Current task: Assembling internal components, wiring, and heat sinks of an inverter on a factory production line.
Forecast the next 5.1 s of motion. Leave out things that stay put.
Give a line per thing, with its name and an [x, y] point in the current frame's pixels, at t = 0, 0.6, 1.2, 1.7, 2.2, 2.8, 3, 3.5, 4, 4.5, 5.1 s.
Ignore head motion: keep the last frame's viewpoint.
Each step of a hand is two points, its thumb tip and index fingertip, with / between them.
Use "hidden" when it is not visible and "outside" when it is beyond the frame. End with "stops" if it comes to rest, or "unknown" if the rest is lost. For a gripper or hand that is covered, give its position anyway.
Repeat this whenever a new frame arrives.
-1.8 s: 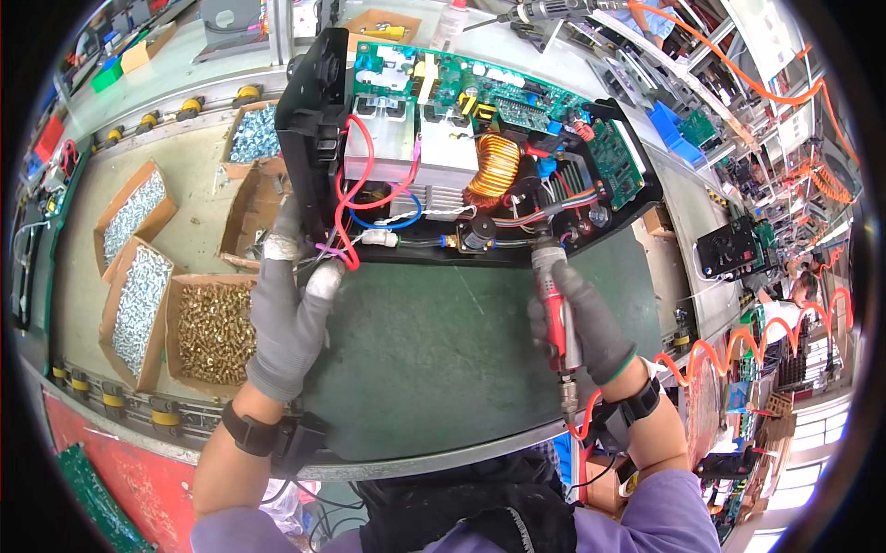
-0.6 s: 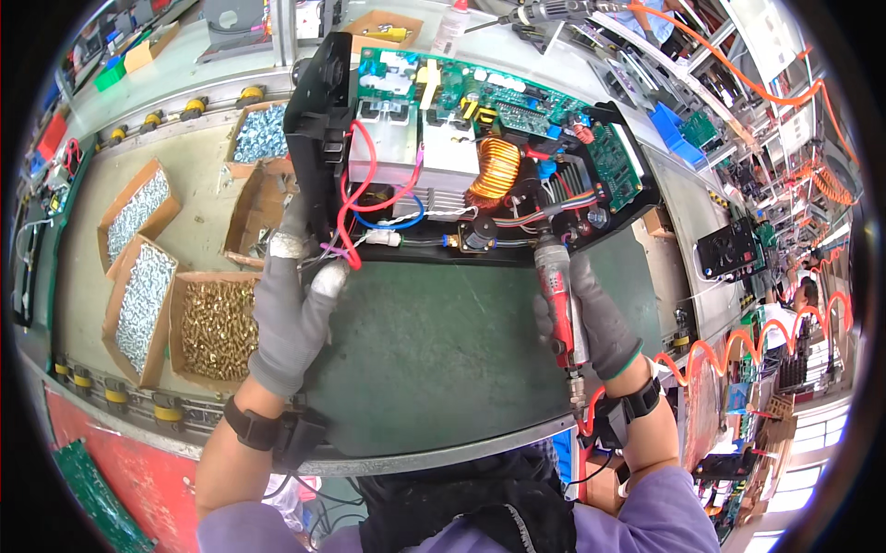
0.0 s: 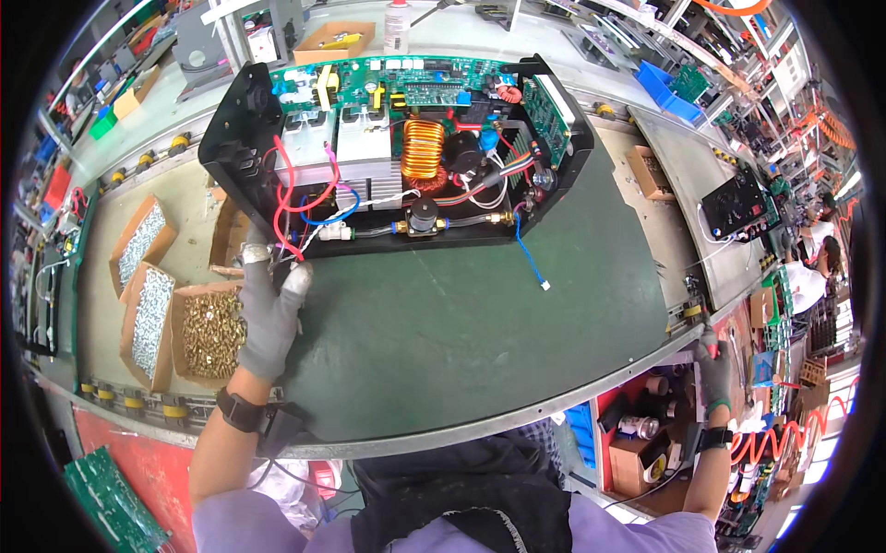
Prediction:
red and silver pneumatic screwdriver: [709, 341] [718, 351] [727, 361] stops
assembled open inverter unit: [395, 152] [408, 157] [390, 176] [393, 175] [430, 164] [679, 192] [721, 209] stops
green conveyor pallet: [464, 290] [465, 293] [450, 289] [451, 289] [484, 284] [665, 260] [706, 259] stops
green conveyor pallet with tape patch: [55, 297] [55, 297] [55, 297] [55, 297] [55, 297] [55, 297] [55, 297] [55, 297] [59, 319] [65, 318] [132, 326]
green circuit board with heat sinks and coil: hidden hidden hidden hidden hidden hidden [60, 236] [60, 236] [61, 244] [64, 242] [144, 188]
left hand: [305, 270]/[260, 214] [338, 270]/[291, 225] [354, 259]/[306, 216] [359, 263]/[307, 215] [395, 259]/[331, 203] [506, 247]/[500, 200] [300, 232]/[285, 201] [102, 366]/[82, 375] [88, 366]/[71, 374] [91, 364]/[94, 386] [225, 408]/[205, 410]
right hand: [698, 347]/[706, 344] [670, 340]/[690, 322] [508, 215]/[511, 204] [508, 216]/[509, 212] [361, 393]/[355, 365] [620, 325]/[620, 315] [660, 306]/[657, 293] [666, 317]/[683, 313] [661, 317]/[668, 316] [650, 311]/[661, 308] [631, 314]/[642, 299]

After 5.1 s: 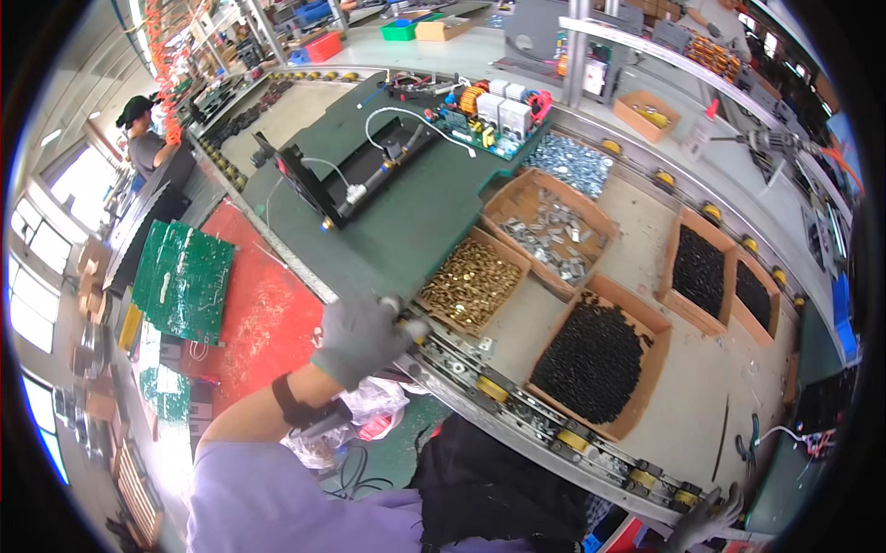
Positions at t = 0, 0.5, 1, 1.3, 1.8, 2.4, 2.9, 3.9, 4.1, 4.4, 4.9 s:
green conveyor pallet with tape patch: [395, 200] [513, 271] [699, 375] stops
black L-shaped chassis with fan: [346, 180] [549, 283] [672, 389] [668, 492] [716, 433] [689, 512] [699, 480] [745, 407] [744, 410] [762, 415] [794, 412]
green circuit board with heat sinks and coil: [491, 116] [664, 198] [797, 324] [797, 324] [797, 324] [797, 324] [797, 324] [797, 324] [797, 324] [797, 324] [795, 341]
black front panel with blue wire: [415, 90] [577, 134] [758, 256] [758, 256] [758, 256] [758, 256] [758, 256] [758, 256] [757, 258] [766, 262] [766, 262]
left hand: [419, 327]/[392, 313] [524, 486]/[550, 455] [617, 425]/[651, 341] [706, 425]/[747, 377] [698, 387]/[694, 375] [727, 359]/[723, 351] [842, 367]/[842, 359] [721, 217]/[712, 219] [722, 225]/[713, 224] [777, 232]/[782, 207] [797, 335]/[799, 316]
right hand: [721, 490]/[735, 484] [620, 450]/[659, 414] [714, 478]/[715, 431] [732, 496]/[717, 495] [791, 440]/[777, 429] [769, 473]/[781, 442] [788, 426]/[797, 410] [801, 433]/[812, 423] unknown

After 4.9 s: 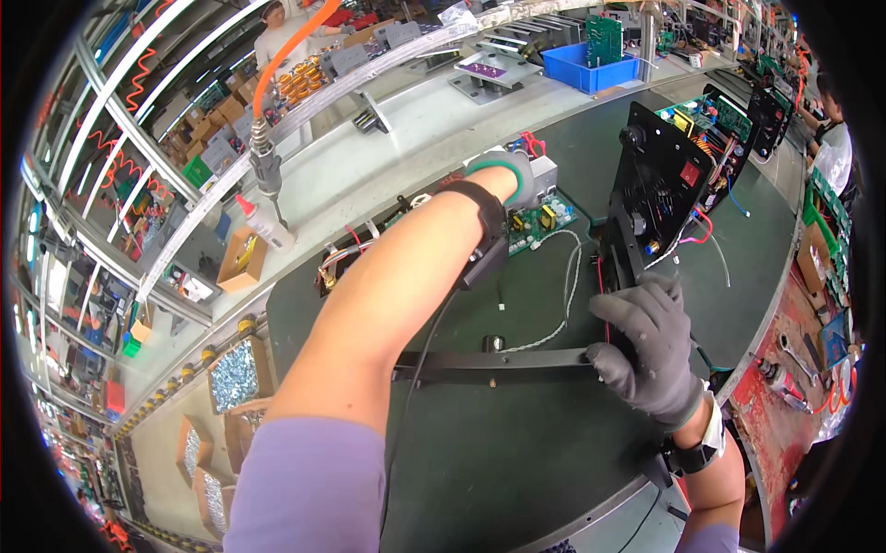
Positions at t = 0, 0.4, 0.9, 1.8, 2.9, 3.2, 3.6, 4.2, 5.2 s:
black L-shaped chassis with fan: [547, 359] [523, 364] [539, 333] [532, 328] [533, 327] [503, 339] stops
green circuit board with heat sinks and coil: [529, 205] [504, 174] [407, 201] [450, 541] [438, 548] [438, 548] [448, 543] stops
left hand: [524, 198]/[509, 178] [513, 152]/[494, 132] [282, 67]/[328, 11] outside/[479, 532] [567, 301]/[569, 249] [448, 532]/[453, 482] [516, 507]/[543, 487] [512, 497]/[515, 483] [530, 487]/[516, 478]
right hand: [581, 361]/[602, 307] [633, 354]/[623, 300] [692, 243]/[658, 237] [688, 238]/[670, 240] [612, 469]/[608, 453] [566, 502]/[554, 490] [554, 483]/[545, 468] [570, 485]/[574, 483] [683, 418]/[677, 407]

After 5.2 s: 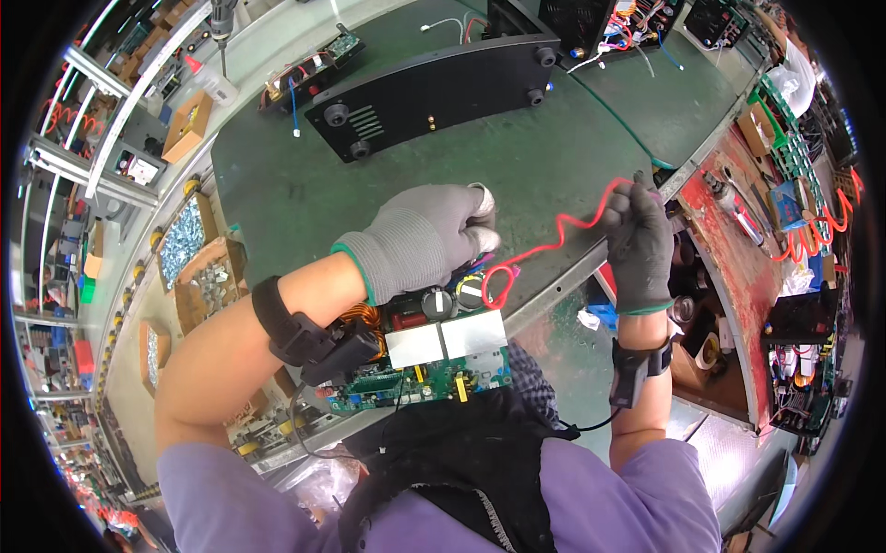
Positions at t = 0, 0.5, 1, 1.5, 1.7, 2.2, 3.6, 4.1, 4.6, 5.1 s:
green circuit board with heat sinks and coil: [408, 336] [409, 336] [413, 335] [413, 335] [413, 334] [413, 335] [415, 336] [424, 325] [381, 335] [378, 231]
left hand: [486, 243]/[470, 238] [464, 256]/[465, 237] [476, 254]/[483, 242] [461, 249]/[465, 229] [446, 268]/[448, 227] [447, 295]/[447, 230] [456, 285]/[454, 234] [396, 272]/[400, 189] [293, 305]/[302, 276] [293, 283]/[318, 288]
right hand: [633, 182]/[625, 173] [504, 291]/[499, 257] [628, 197]/[621, 188] [486, 258]/[504, 243] [496, 258]/[503, 242] [499, 242]/[504, 232] [665, 183]/[630, 128] [514, 388]/[502, 343] [480, 367]/[471, 328] [425, 118]/[452, 137]

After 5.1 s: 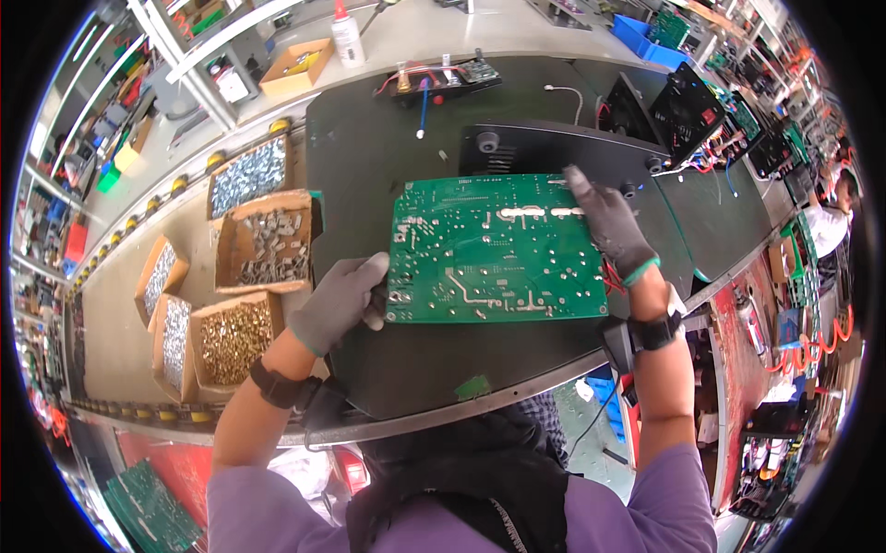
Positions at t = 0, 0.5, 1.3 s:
green circuit board with heat sinks and coil: [496, 249] [482, 258] [559, 242]
left hand: [390, 265]/[405, 279] [371, 269]/[386, 285] [464, 281]/[459, 298]
right hand: [573, 173]/[569, 193] [599, 187]/[620, 177] [704, 186]/[698, 179]

